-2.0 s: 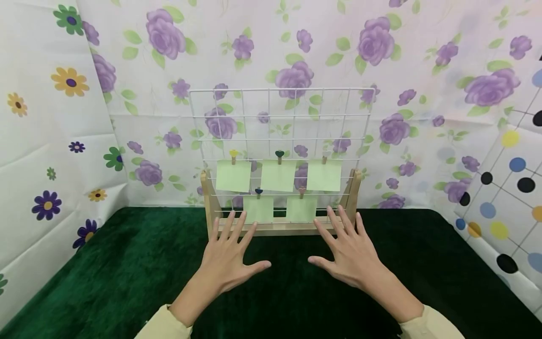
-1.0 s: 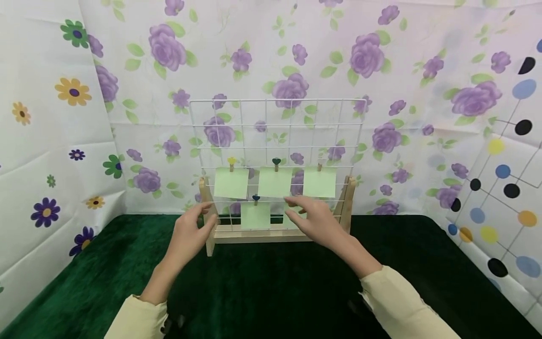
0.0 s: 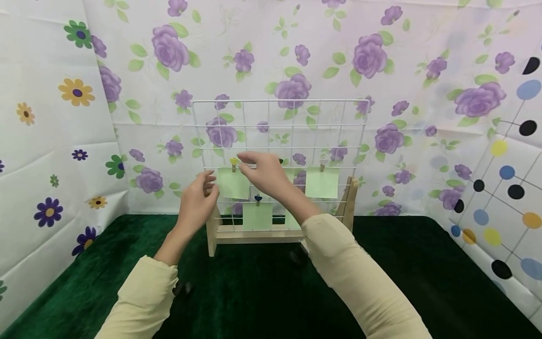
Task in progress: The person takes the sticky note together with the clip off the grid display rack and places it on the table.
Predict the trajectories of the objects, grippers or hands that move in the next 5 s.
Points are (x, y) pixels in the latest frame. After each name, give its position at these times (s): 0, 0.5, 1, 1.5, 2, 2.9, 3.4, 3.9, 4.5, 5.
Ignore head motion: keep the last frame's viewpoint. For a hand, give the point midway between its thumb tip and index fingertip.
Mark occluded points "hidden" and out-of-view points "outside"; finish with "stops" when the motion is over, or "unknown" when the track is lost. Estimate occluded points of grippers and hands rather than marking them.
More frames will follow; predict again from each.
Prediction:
light green sticky note: (233, 184) (233, 184) (234, 183) (237, 183) (236, 184) (232, 192) (231, 206) (223, 220) (204, 243) (193, 263)
wooden clip with yellow heart: (234, 164) (234, 164) (233, 164) (232, 165) (230, 166) (239, 164) (260, 179) (285, 197) (318, 217) (346, 235)
left hand: (215, 178) (215, 176) (217, 174) (218, 176) (218, 175) (213, 186) (212, 197) (204, 211) (188, 231) (179, 248)
right hand: (237, 160) (233, 157) (229, 158) (227, 162) (226, 163) (235, 162) (255, 177) (280, 196) (313, 215) (340, 230)

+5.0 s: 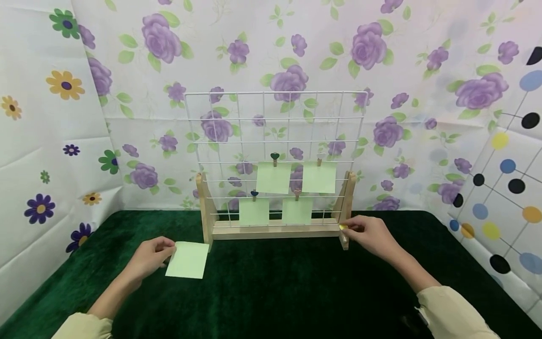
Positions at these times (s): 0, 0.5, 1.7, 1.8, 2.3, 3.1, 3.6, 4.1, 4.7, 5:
light green sticky note: (188, 260) (178, 269) (173, 275) (173, 275) (160, 275) stops
wooden clip with yellow heart: (343, 231) (362, 251) (365, 256) stops
left hand: (175, 245) (165, 254) (161, 258) (161, 257) (167, 246) (204, 211) (231, 192) (247, 178) (255, 171) (258, 172)
right hand: (337, 226) (354, 245) (356, 249) (357, 248) (354, 233) (332, 205) (312, 183) (287, 164) (275, 156) (270, 155)

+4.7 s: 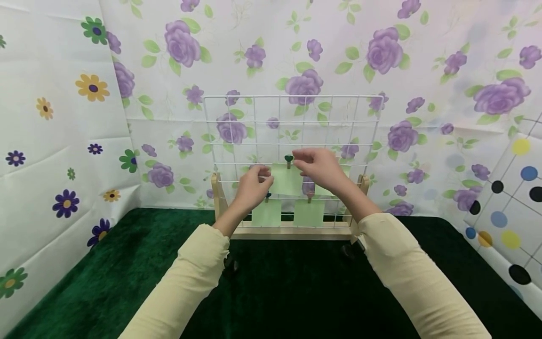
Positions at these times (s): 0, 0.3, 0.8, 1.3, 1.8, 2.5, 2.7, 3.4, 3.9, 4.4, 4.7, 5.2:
light green sticky note: (287, 180) (287, 180) (289, 180) (289, 181) (288, 181) (289, 186) (289, 188) (271, 211) (261, 231) (252, 244) (244, 251) (238, 261)
wooden clip with green heart: (289, 161) (289, 161) (287, 161) (287, 161) (288, 161) (288, 153) (291, 155) (305, 177) (326, 198) (346, 215) (358, 226) (376, 247)
left hand: (269, 172) (271, 173) (271, 173) (272, 172) (272, 170) (272, 174) (271, 177) (255, 197) (245, 216) (235, 230) (229, 238) (222, 248)
right hand: (289, 158) (284, 157) (281, 156) (281, 158) (282, 159) (283, 152) (285, 154) (300, 175) (319, 195) (338, 212) (351, 222) (368, 241)

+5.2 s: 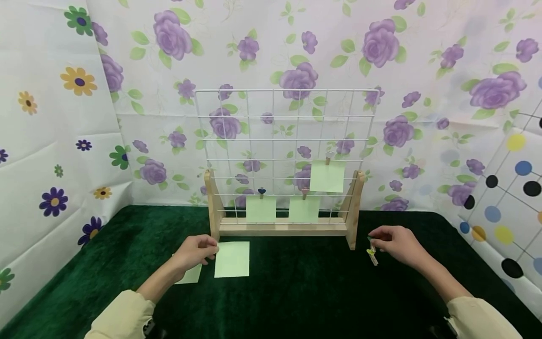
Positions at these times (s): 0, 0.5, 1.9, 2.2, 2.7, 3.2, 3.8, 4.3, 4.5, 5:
light green sticky note: (232, 259) (225, 263) (221, 264) stops
wooden clip with green heart: (371, 243) (379, 251) (380, 256) stops
left hand: (217, 245) (210, 248) (205, 251) (205, 249) (205, 238) (218, 227) (245, 204) (269, 183) (280, 176) (300, 171)
right hand: (363, 237) (371, 245) (371, 249) (373, 249) (375, 237) (374, 217) (360, 186) (349, 165) (344, 159) (332, 152)

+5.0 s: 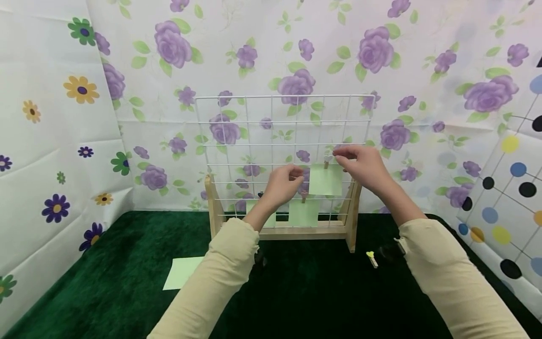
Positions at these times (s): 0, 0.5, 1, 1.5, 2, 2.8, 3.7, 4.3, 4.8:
light green sticky note: (326, 180) (326, 180) (326, 180) (326, 180) (327, 180) (320, 186) (299, 225) (271, 245) (260, 260)
wooden clip with white heart: (326, 162) (326, 162) (325, 161) (325, 160) (326, 158) (333, 158) (351, 187) (368, 217) (376, 235)
left hand: (299, 175) (307, 174) (307, 174) (307, 176) (308, 177) (301, 184) (279, 217) (255, 238) (244, 251)
right hand: (330, 155) (321, 156) (318, 159) (319, 157) (321, 157) (325, 156) (343, 182) (359, 210) (366, 228)

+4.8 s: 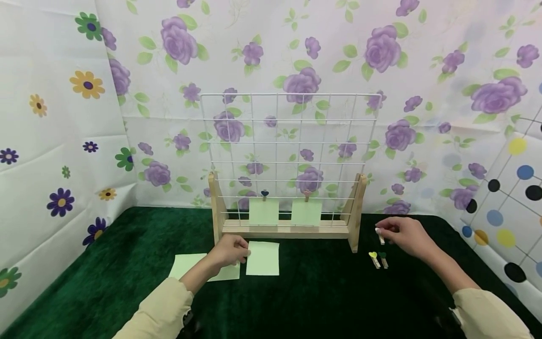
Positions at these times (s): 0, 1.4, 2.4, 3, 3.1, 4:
wooden clip with white heart: (379, 235) (394, 258) stops
left hand: (247, 249) (238, 252) (234, 239) (240, 221) (240, 218) (248, 205)
right hand: (370, 228) (383, 251) (379, 234) (334, 221) (324, 219) (270, 192)

